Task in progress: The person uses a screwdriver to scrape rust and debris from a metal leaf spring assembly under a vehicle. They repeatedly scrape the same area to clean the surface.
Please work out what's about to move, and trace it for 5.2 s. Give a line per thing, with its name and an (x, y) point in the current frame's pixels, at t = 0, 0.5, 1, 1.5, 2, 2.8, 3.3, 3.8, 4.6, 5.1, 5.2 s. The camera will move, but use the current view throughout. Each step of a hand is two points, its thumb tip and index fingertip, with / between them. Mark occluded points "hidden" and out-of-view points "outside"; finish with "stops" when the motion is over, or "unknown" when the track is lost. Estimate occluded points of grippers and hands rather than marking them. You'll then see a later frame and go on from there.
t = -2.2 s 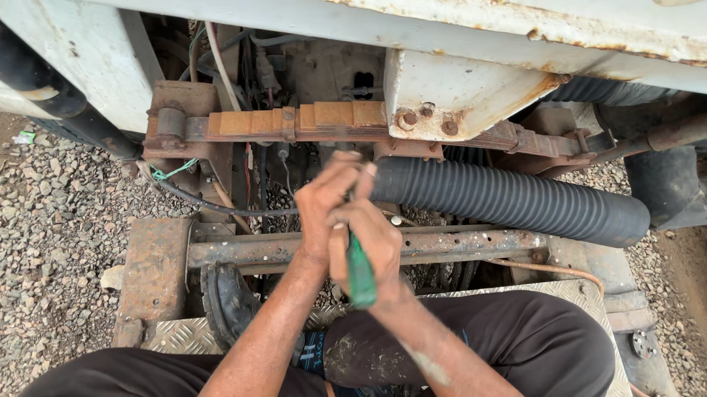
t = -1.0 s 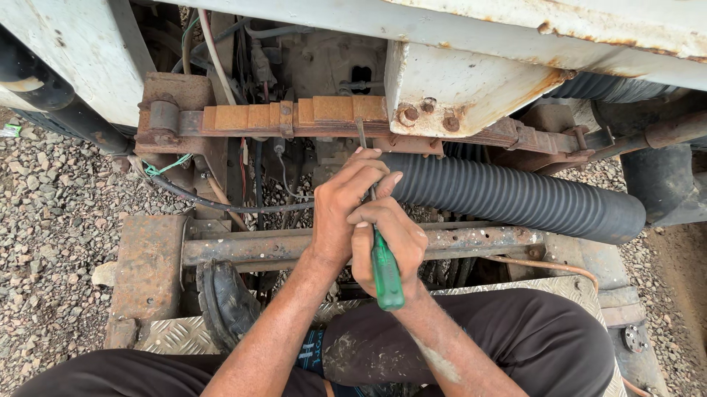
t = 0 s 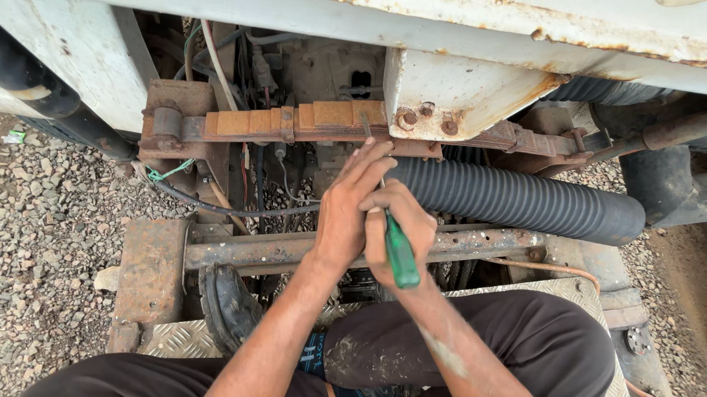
green-handled screwdriver: (388, 211) (386, 197) (411, 215) (400, 217) (397, 201) (394, 214) (393, 194) (370, 226) (506, 175) (509, 160) (496, 160)
left hand: (381, 186)/(394, 156) (384, 186)/(392, 152) (396, 204)/(400, 186) (395, 188)/(397, 147) (389, 187)/(399, 147) (393, 187)/(399, 153) (375, 178)/(382, 144) (353, 151)/(364, 163) (351, 165)/(360, 172) stops
right hand: (375, 199)/(368, 198) (376, 200)/(370, 199) (393, 196)/(387, 202) (390, 200)/(381, 198) (383, 196)/(375, 198) (377, 209)/(370, 210) (382, 196)/(374, 197) (360, 217)/(353, 210) (523, 168)/(512, 161) (528, 153)/(518, 145) (518, 149)/(507, 143)

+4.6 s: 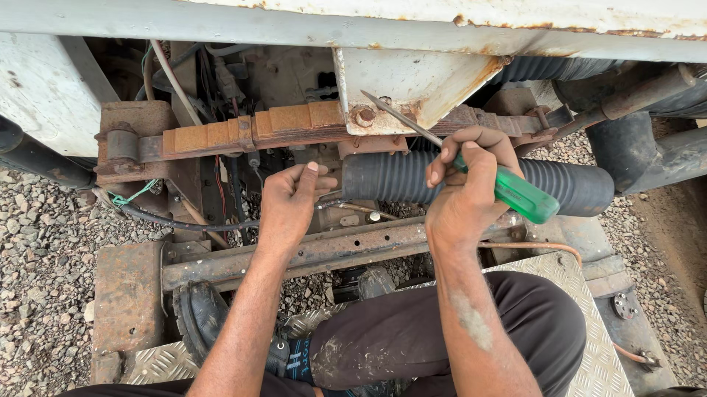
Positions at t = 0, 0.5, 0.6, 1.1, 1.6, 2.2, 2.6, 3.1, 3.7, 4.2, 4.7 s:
green-handled screwdriver: (458, 158) (462, 143) (450, 145) (437, 166) (426, 169) (359, 218) (326, 244) (379, 205) (480, 139) (464, 129) (478, 136)
left hand: (313, 166)/(325, 172) (311, 165)/(323, 169) (312, 166)/(323, 170) (312, 165)/(323, 170) (309, 161)/(323, 167) (305, 151)/(329, 167) (339, 172)/(347, 186) (324, 168)/(338, 178) (345, 181)/(360, 193) (334, 179)/(351, 189) (329, 180)/(346, 190)
right hand: (473, 149)/(461, 143) (479, 134)/(468, 128) (469, 131)/(457, 126) (438, 144)/(427, 134) (434, 151)/(423, 141) (347, 211)/(339, 203) (288, 257)/(300, 234) (425, 195)/(411, 190) (570, 139)/(512, 150) (545, 133)/(492, 144) (549, 141)/(500, 151)

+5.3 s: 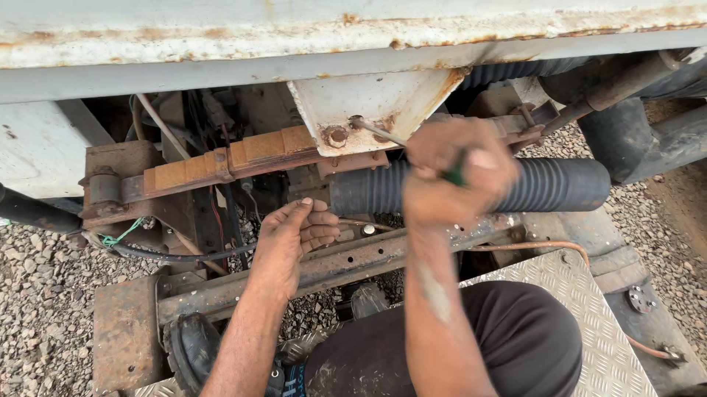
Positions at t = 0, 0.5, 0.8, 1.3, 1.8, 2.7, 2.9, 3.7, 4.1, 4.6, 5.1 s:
green-handled screwdriver: (425, 154) (439, 170) (435, 167) (428, 158) (437, 168) (446, 172) (428, 165) (432, 172) (439, 174) (426, 168) (431, 169)
right hand: (495, 155)/(454, 166) (515, 175)/(475, 185) (504, 175)/(471, 178) (501, 162)/(466, 169) (515, 177)/(476, 182) (511, 180)/(472, 185) (511, 174)/(470, 184) (511, 181)/(473, 185) (518, 183)/(477, 187) (499, 181)/(463, 184) (502, 184)/(470, 188)

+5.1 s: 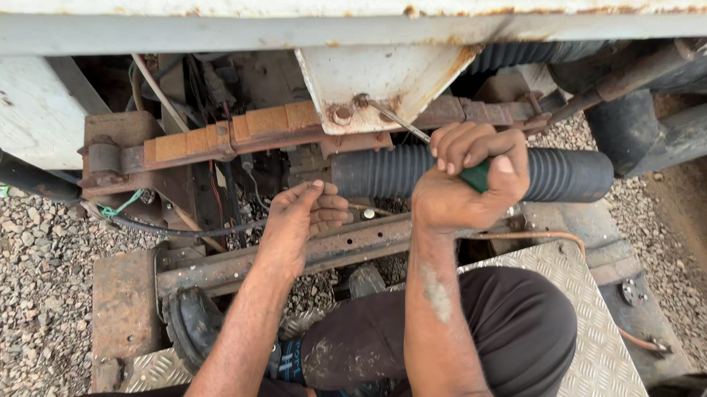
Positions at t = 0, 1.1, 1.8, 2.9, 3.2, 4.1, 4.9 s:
green-handled screwdriver: (440, 148) (433, 156) (444, 169) (442, 174) (444, 170) (433, 160) (454, 171)
right hand: (511, 164)/(478, 168) (510, 174)/(473, 177) (522, 176)/(481, 190) (523, 177)/(483, 192) (524, 179)/(480, 194) (541, 170)/(489, 184) (550, 180)/(499, 192)

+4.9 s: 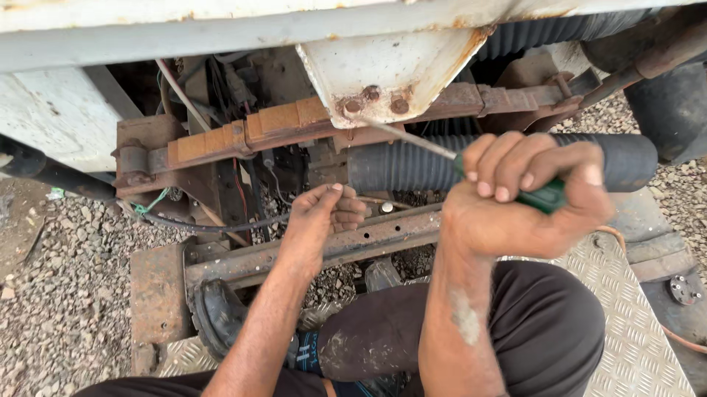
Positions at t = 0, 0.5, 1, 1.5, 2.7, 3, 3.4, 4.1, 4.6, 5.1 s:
green-handled screwdriver: (464, 161) (443, 149) (469, 154) (438, 145) (350, 175) (373, 167) (387, 108) (423, 67) (411, 77) (416, 85)
left hand: (337, 186)/(353, 194) (334, 185)/(349, 195) (334, 185)/(349, 193) (334, 184)/(350, 193) (306, 174)/(324, 181) (315, 156)/(334, 161) (347, 152)/(365, 156) (341, 171)/(357, 176) stops
right hand: (567, 167)/(513, 181) (557, 144)/(509, 164) (575, 148)/(525, 164) (541, 145)/(500, 162) (352, 188)/(338, 197) (414, 172)/(386, 184) (465, 44)/(422, 102) outside/(482, 67) outside/(476, 74) (520, 18)/(480, 83)

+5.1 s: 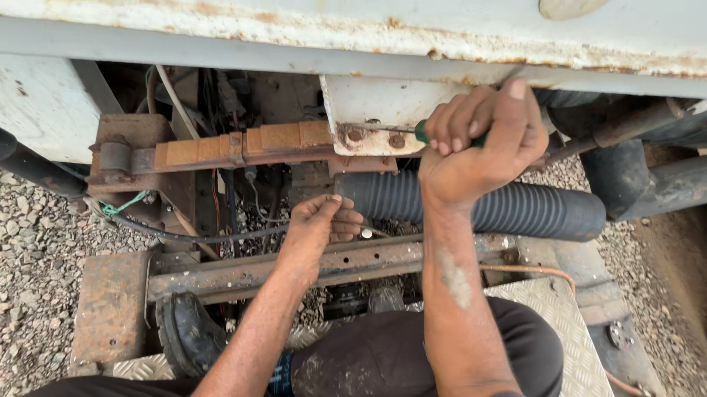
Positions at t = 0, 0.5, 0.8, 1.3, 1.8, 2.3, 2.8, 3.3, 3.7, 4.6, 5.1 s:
green-handled screwdriver: (428, 132) (442, 137) (429, 136) (441, 145) (460, 163) (467, 170) (444, 161) (456, 166) (457, 164) (449, 164) (464, 168)
right hand: (527, 93)/(484, 139) (553, 102)/(503, 140) (531, 102)/(489, 140) (534, 128)/(482, 147) (544, 149)/(489, 167) (544, 162)/(485, 174) (544, 143)/(490, 161) (530, 158)/(481, 174) (507, 137)/(475, 167) (519, 134)/(485, 170) (526, 139)/(495, 174)

